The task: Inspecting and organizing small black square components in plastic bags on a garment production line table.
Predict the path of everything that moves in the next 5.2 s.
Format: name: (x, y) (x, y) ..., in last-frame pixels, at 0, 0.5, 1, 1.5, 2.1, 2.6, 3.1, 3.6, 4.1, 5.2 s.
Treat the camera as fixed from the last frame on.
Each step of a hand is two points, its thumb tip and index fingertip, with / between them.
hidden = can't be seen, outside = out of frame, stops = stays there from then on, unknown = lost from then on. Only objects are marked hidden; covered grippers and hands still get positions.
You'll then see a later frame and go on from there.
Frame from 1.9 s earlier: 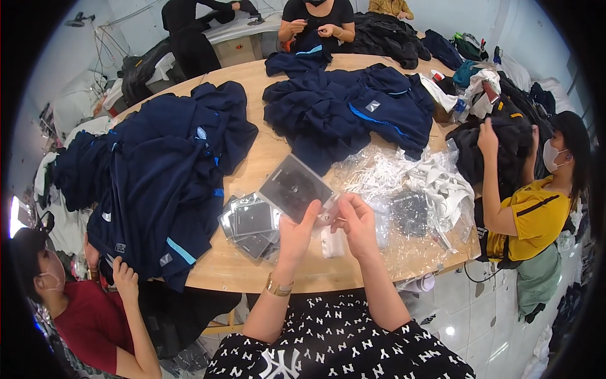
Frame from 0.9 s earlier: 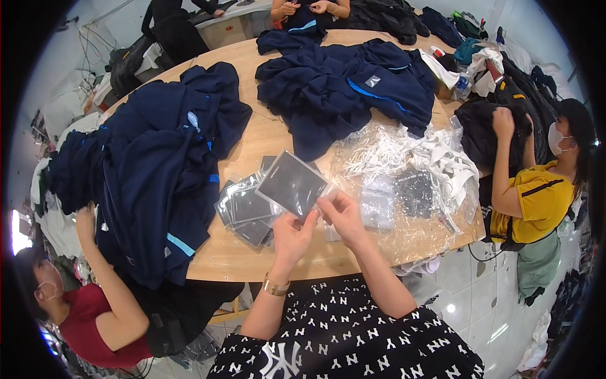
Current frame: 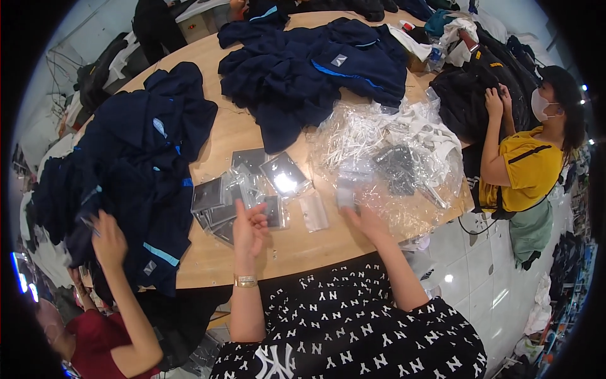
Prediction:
clear plastic sleeve: (313, 212) (313, 205) (289, 194) (264, 189) (261, 199) (267, 197) (271, 198) (299, 173) (289, 194) (254, 196)
black square card: hidden hidden hidden (332, 216) (298, 205) (299, 193) (309, 179) (317, 200) (310, 216) (324, 170)
left hand: (241, 202)/(262, 206) (318, 215)/(297, 191) (287, 189)/(288, 188) (272, 188)/(271, 182) (311, 214)/(294, 202) (306, 207)/(300, 206) (307, 208)/(301, 208) (304, 214)/(298, 214) (292, 198)/(293, 191) (253, 197)/(260, 198)
right hand: (346, 209)/(357, 188) (381, 184)/(394, 164) (382, 190)/(389, 170) (352, 220)/(345, 204) (314, 199)/(302, 198) (311, 203)/(309, 204) (315, 193)/(317, 191) (326, 185)/(327, 186) (316, 203)/(319, 208) (326, 182)/(361, 149)

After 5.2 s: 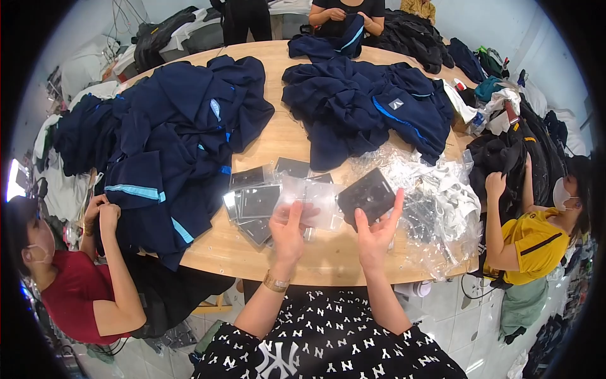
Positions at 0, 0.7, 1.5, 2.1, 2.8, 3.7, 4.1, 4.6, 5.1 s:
clear plastic sleeve: (307, 202) (307, 194) (300, 180) (305, 172) (334, 157) (308, 182) (321, 175) (322, 172) (339, 170)
black square card: (366, 199) (354, 226) (334, 229) (339, 222) (359, 209) (350, 222) (365, 226) (360, 217) (359, 214)
left hand: (294, 203)/(300, 206) (294, 196)/(300, 200) (316, 193)/(319, 191) (322, 185)/(326, 185) (322, 193)/(343, 192) (311, 187)/(318, 164) (335, 194)/(343, 185) (343, 194)/(353, 186) (343, 198)/(355, 192)
right hand: (366, 210)/(402, 190) (370, 218)/(368, 207) (354, 223)/(349, 212) (355, 220)/(352, 207) (381, 202)/(381, 190) (375, 210)/(373, 197) (424, 234)/(371, 191) (414, 214)/(383, 202) (407, 205)/(392, 192)

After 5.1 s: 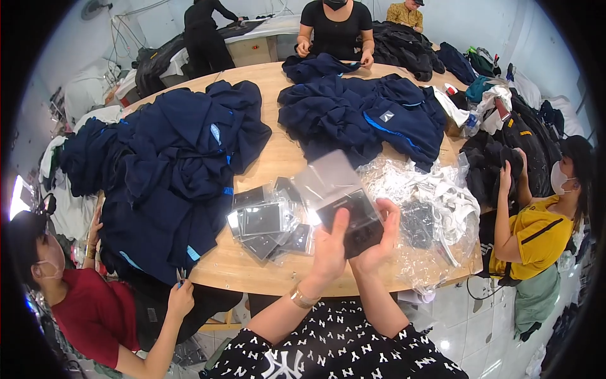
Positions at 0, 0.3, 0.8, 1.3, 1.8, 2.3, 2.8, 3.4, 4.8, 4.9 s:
clear plastic sleeve: (329, 185) (319, 185) (322, 194) (313, 194) (315, 200) (317, 201) (325, 210) (320, 195) (308, 202) (309, 202)
black square card: (351, 224) (341, 214) (339, 216) (335, 215) (340, 220) (334, 214) (336, 221) (330, 206) (314, 209) (315, 210)
left hand: (335, 210)/(348, 204) (331, 203)/(340, 197) (331, 204)/(336, 199) (311, 195)/(327, 193) (311, 197)/(324, 190) (319, 204)/(330, 199) (323, 206)/(331, 204) (309, 194)/(328, 187) (277, 188)/(327, 177) (278, 189)/(329, 176)
right hand: (396, 212)/(381, 201) (381, 203)/(364, 195) (375, 196)/(357, 194) (350, 208)/(351, 195) (352, 214)/(352, 194) (351, 199)/(339, 189) (366, 201)/(345, 207) (353, 225)/(355, 194) (329, 236)/(338, 200) (323, 241)/(335, 199)

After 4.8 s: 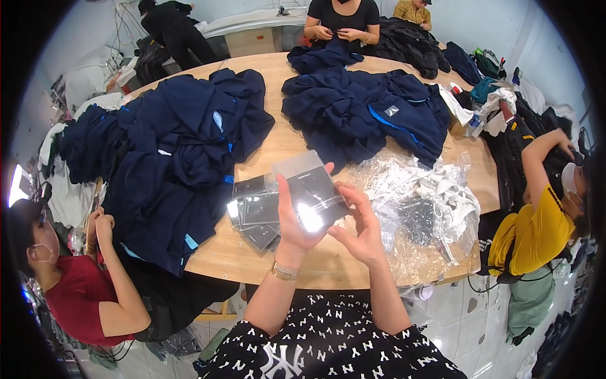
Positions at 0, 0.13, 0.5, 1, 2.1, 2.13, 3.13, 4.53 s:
clear plastic sleeve: (311, 191) (312, 192) (320, 188) (343, 180) (333, 180) (333, 177) (316, 184) (319, 207)
black square card: (317, 199) (318, 200) (324, 197) (346, 187) (334, 183) (334, 181) (316, 184) (318, 207)
left hand: (280, 176)/(331, 166) (281, 177)/(333, 166) (291, 179)/(335, 169) (327, 203)/(330, 210) (339, 213)/(338, 216) (338, 213)/(337, 216) (338, 213)/(339, 210) (330, 236)/(330, 239)
right hand: (331, 227)/(341, 191) (325, 231)/(339, 189) (326, 231)/(336, 195) (346, 213)/(358, 196) (349, 205)/(355, 196) (349, 206)/(355, 195) (363, 207)/(363, 194) (335, 226)/(332, 237)

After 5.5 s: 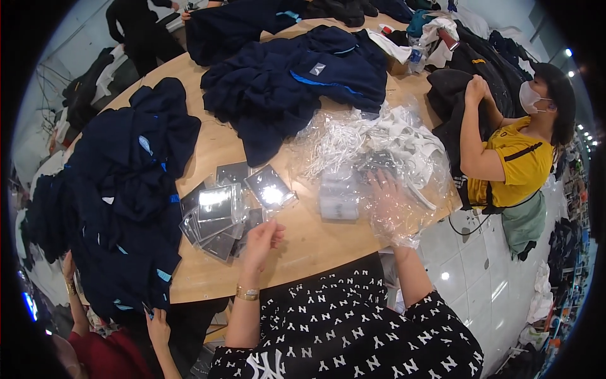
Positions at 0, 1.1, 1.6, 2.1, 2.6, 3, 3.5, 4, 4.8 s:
clear plastic sleeve: hidden (320, 204) (286, 203) (276, 211) (282, 210) (288, 216) (289, 210) (284, 211) (284, 190)
black square card: hidden (324, 201) (295, 197) (283, 205) (287, 199) (296, 189) (289, 194) (284, 191) (275, 185)
left hand: (272, 220)/(283, 229) (305, 217)/(306, 221) (295, 215)/(287, 222) (279, 212)/(278, 215) (284, 212)/(284, 216) (292, 218)/(288, 221) (281, 216)/(273, 218) (272, 220)/(267, 211) (275, 210)/(264, 206)
right hand: (368, 199)/(373, 175) (337, 218)/(337, 213) (306, 214)/(306, 209) (292, 226)/(290, 218) (297, 217)/(293, 213) (304, 207)/(303, 203) (293, 214)/(300, 213) (290, 217)/(298, 215) (293, 199)/(303, 205)

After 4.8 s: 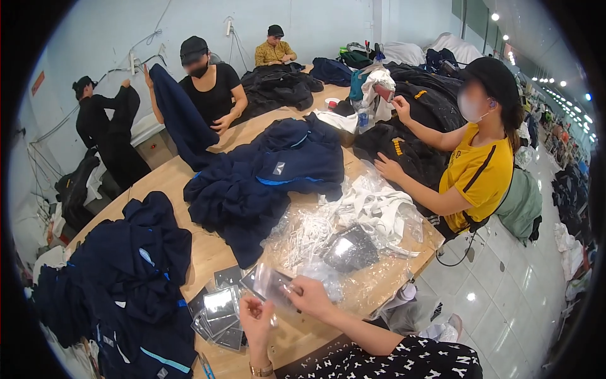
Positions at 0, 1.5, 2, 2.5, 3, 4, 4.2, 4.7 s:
clear plastic sleeve: (274, 285) (252, 298) (245, 294) (241, 295) (243, 287) (248, 288) stops
black square card: (265, 282) (280, 289) (291, 269) (293, 290) (296, 296) (306, 293) (306, 291) (303, 288)
left hand: (271, 302)/(260, 301) (239, 296)/(241, 296) (238, 292)/(242, 287) (235, 293)/(240, 294) (253, 290)/(255, 285) (269, 292)/(274, 294) (267, 292)/(272, 295) (270, 298)/(274, 298)
right hand: (283, 290)/(293, 293) (285, 292)/(282, 288) (295, 283)/(314, 245) (303, 280)/(298, 260) (302, 282)/(295, 274) (306, 281)/(305, 251) (306, 282)/(301, 267) (307, 275)/(303, 266)

